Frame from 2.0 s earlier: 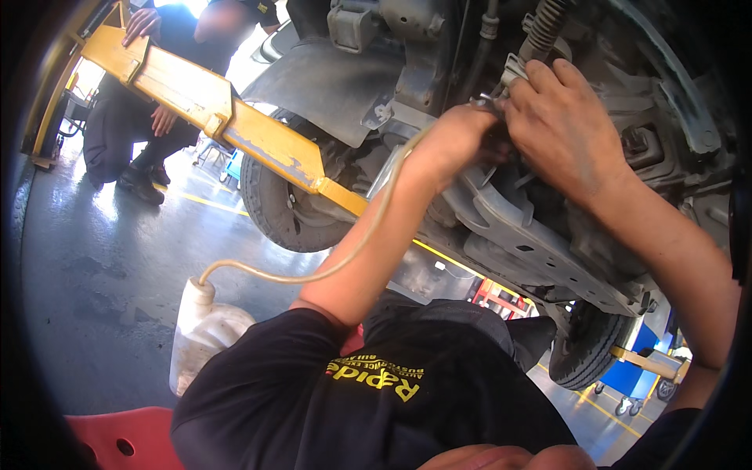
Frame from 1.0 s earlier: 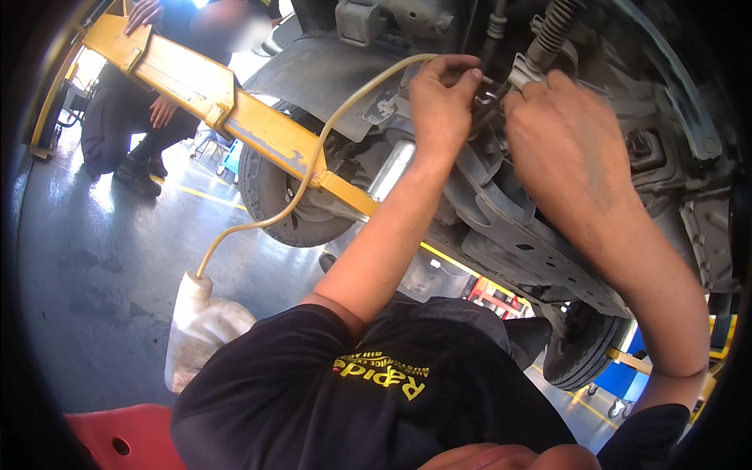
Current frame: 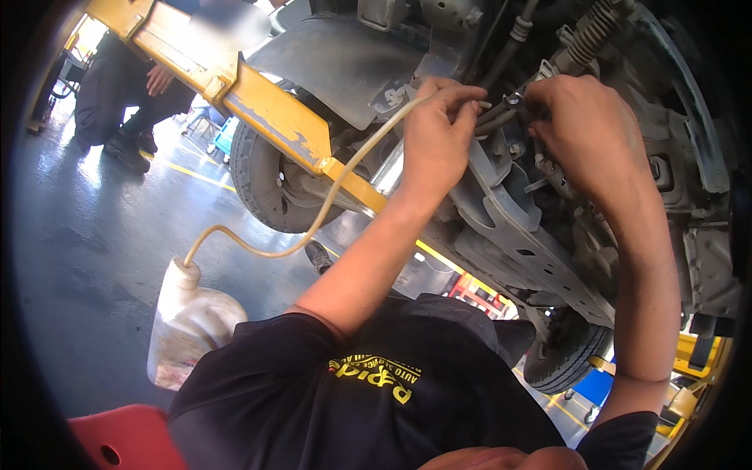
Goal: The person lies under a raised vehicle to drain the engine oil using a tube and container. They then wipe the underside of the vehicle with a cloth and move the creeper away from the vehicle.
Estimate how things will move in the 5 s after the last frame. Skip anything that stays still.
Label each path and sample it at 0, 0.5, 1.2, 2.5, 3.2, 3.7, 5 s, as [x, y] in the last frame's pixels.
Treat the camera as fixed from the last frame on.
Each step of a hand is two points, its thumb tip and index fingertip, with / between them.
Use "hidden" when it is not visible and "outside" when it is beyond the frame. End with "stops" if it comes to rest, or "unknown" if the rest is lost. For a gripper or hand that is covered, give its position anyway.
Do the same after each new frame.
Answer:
yellowish rubber tube: [327, 206] [336, 218] [344, 226] [311, 249] [306, 216] [328, 223] [286, 253]
small metal wrench: [513, 99] [533, 86] [488, 120] [443, 141] [450, 117] [456, 139] [403, 209]
left hand: [473, 105]/[479, 95] [474, 107]/[481, 97] [474, 115]/[469, 102] [456, 147]/[478, 147] [464, 147]/[469, 115] [488, 140]/[497, 127] [554, 145]/[554, 144]
right hand: [545, 120]/[541, 101] [546, 106]/[547, 89] [485, 151]/[491, 145] [450, 160]/[460, 140] [447, 143]/[461, 130] [465, 158]/[476, 141] [424, 225]/[436, 210]

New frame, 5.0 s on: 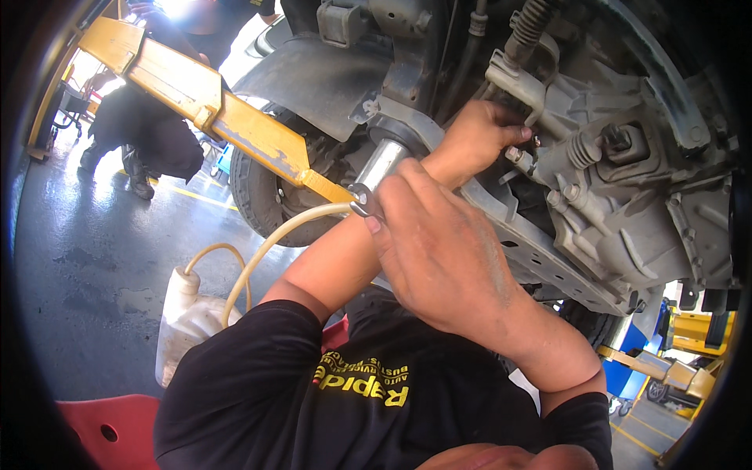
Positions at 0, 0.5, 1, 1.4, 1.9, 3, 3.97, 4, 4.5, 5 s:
white plastic jug: [190, 327] [190, 327] [190, 327] [190, 327] [190, 327] [190, 327] [185, 325] [179, 331] [187, 326] [197, 309]
yellowish rubber tube: [261, 253] [263, 259] [273, 264] [297, 256] [303, 259] [219, 302] [219, 257] [213, 262] [213, 261] [219, 222]
small metal wrench: [361, 208] [366, 209] [374, 211] [415, 192] [423, 202] [279, 197] [233, 287] [230, 297] [222, 295] [229, 264]
left hand: [528, 134]/[529, 133] [528, 136]/[528, 133] [520, 139]/[538, 135] [496, 147]/[540, 136] [499, 151]/[536, 135] [455, 155]/[460, 136] [446, 187]/[449, 180] [447, 192]/[450, 185] [423, 188]/[399, 167] [420, 176]/[390, 151]
right hand: [380, 221]/[393, 207] [385, 220]/[398, 210] [393, 226]/[400, 210] [416, 213]/[422, 196] [411, 221]/[429, 228] [271, 230]/[260, 234] [215, 315]/[234, 296] [217, 323]/[233, 296] [215, 317]/[234, 299] [222, 283]/[245, 273]

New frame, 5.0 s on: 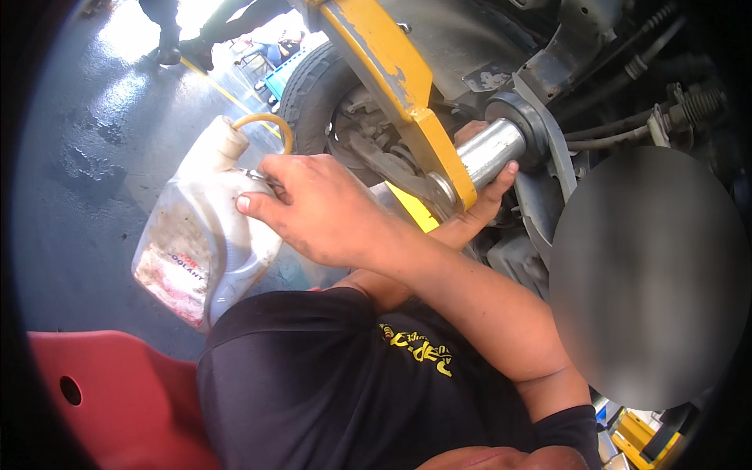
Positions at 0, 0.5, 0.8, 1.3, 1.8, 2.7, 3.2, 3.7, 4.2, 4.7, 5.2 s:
white plastic jug: [200, 229] [213, 236] [221, 207] [253, 244] [268, 252] [249, 223] [257, 235] [279, 256] [289, 267] [282, 252] [302, 261]
yellowish rubber tube: [273, 120] [279, 261] [282, 225] [297, 245] [315, 258] [300, 238] [306, 247] [349, 212] [368, 225] [360, 213] [384, 229]
small metal wrench: [263, 179] [253, 181] hidden hidden hidden hidden hidden [327, 246] [337, 278] [327, 261] [361, 267]
left hand: [517, 170]/[492, 130] [528, 154]/[498, 114] [533, 148]/[527, 113] [408, 169]/[413, 159] [426, 184]/[427, 179] [419, 178]/[417, 167] [410, 173]/[409, 161] [406, 166]/[405, 157] [402, 165]/[399, 155] [399, 159]/[390, 146] [412, 163]/[398, 151]
right hand: [246, 200]/[278, 197] [252, 214]/[269, 197] [280, 197]/[282, 184] [300, 226]/[296, 218] [322, 230]/[316, 225] [300, 211]/[301, 190] [315, 221]/[314, 209] [335, 255]/[342, 214] [348, 275]/[340, 271] [338, 261]/[337, 253] [369, 264]/[366, 260]

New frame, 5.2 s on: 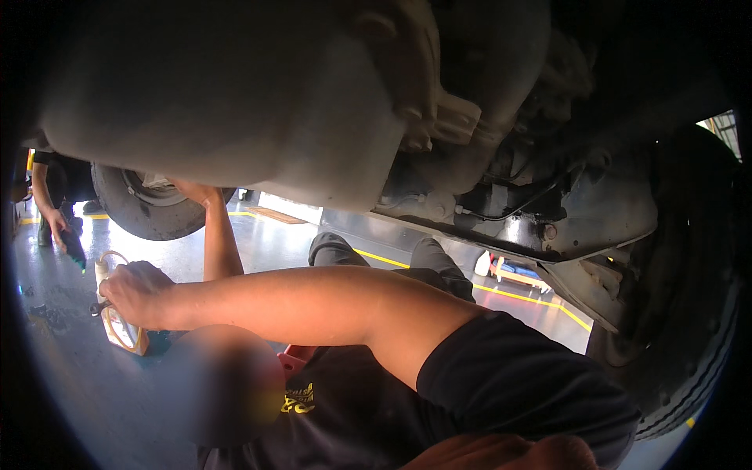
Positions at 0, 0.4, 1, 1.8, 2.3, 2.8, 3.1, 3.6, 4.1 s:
white plastic jug: [122, 327] [117, 341] [114, 319] stops
yellowish rubber tube: [114, 254] [117, 266] [122, 283] [124, 294] [159, 263] [152, 280] [151, 271] [141, 280] [70, 208]
small metal wrench: [100, 308] [103, 287] [110, 259] [102, 248] [159, 181] [164, 168] [171, 170] [131, 163] hidden
left hand: [189, 154]/[178, 156] [193, 164]/[179, 159] [180, 155]/[179, 148] [179, 150]/[179, 145] [146, 213]/[163, 173] [148, 186]/[160, 176] [147, 164]/[137, 152] [124, 173]/[116, 165] [127, 186]/[140, 172]
right hand: [120, 302]/[120, 298] [97, 305]/[97, 305] [114, 270]/[116, 262] [105, 263]/[111, 257] [150, 199]/[160, 181] [156, 187]/[161, 188] [166, 186]/[175, 185] [138, 175]/[139, 180] [120, 143]/[125, 133]

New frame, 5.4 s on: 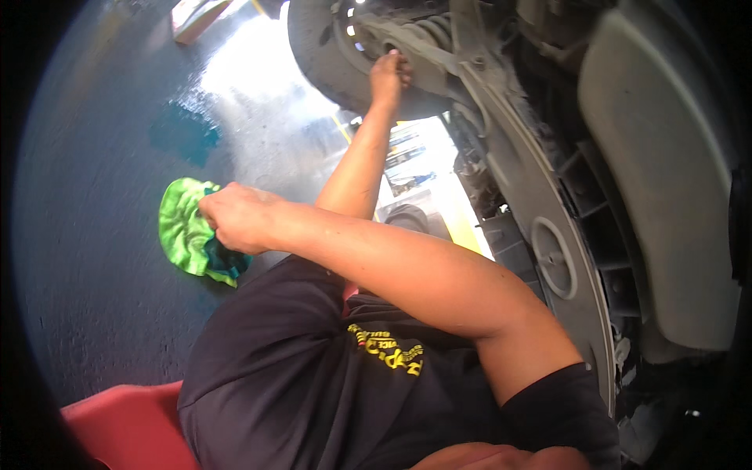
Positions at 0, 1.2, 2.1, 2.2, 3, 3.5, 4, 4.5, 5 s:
green and teal cloth: [200, 231] [560, 202] [550, 198] [547, 195] [522, 188] [606, 388] [612, 388] [610, 351] [601, 409]
left hand: [395, 50]/[405, 60] [536, 196]/[584, 173] [535, 197]/[556, 175] [538, 196]/[557, 172] [526, 191]/[544, 174] [584, 353]/[615, 351] [584, 369]/[608, 363] [579, 388]/[596, 382] [583, 377]/[608, 386]
right hand: [228, 228]/[222, 222] [421, 216]/[420, 214] [473, 309]/[472, 296] [500, 322]/[497, 311] [559, 380]/[555, 366] [544, 378]/[540, 363] [541, 382]/[545, 371] [542, 387]/[546, 375] [537, 389]/[538, 376]

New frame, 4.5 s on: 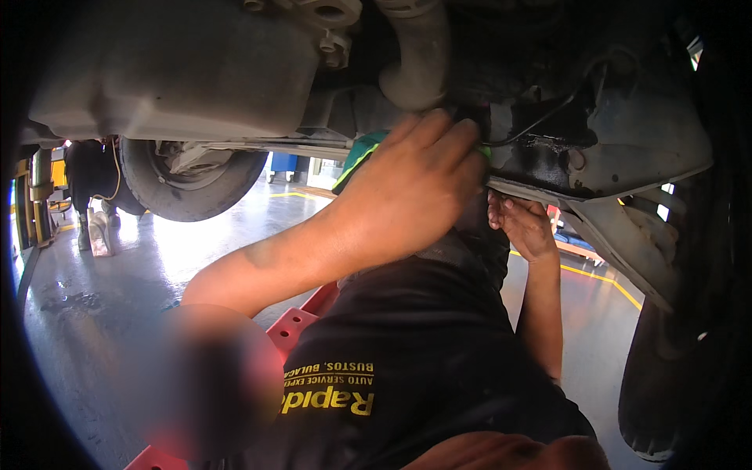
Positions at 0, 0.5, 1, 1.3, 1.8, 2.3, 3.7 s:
green and teal cloth: [367, 159] [477, 189] [437, 168] [504, 175] [513, 193] [617, 96] [582, 284]
left hand: [457, 191]/[465, 166] [428, 186]/[483, 151] [516, 220]/[541, 186] [575, 231]/[581, 195] [478, 195]/[494, 167] [595, 140]/[603, 123] [576, 267]/[579, 209]
right hand: [507, 204]/[498, 191] [507, 209]/[493, 199] [520, 204]/[511, 185] [526, 209]/[517, 188] [497, 224]/[488, 205] [481, 263]/[468, 238] [555, 324]/[631, 230]

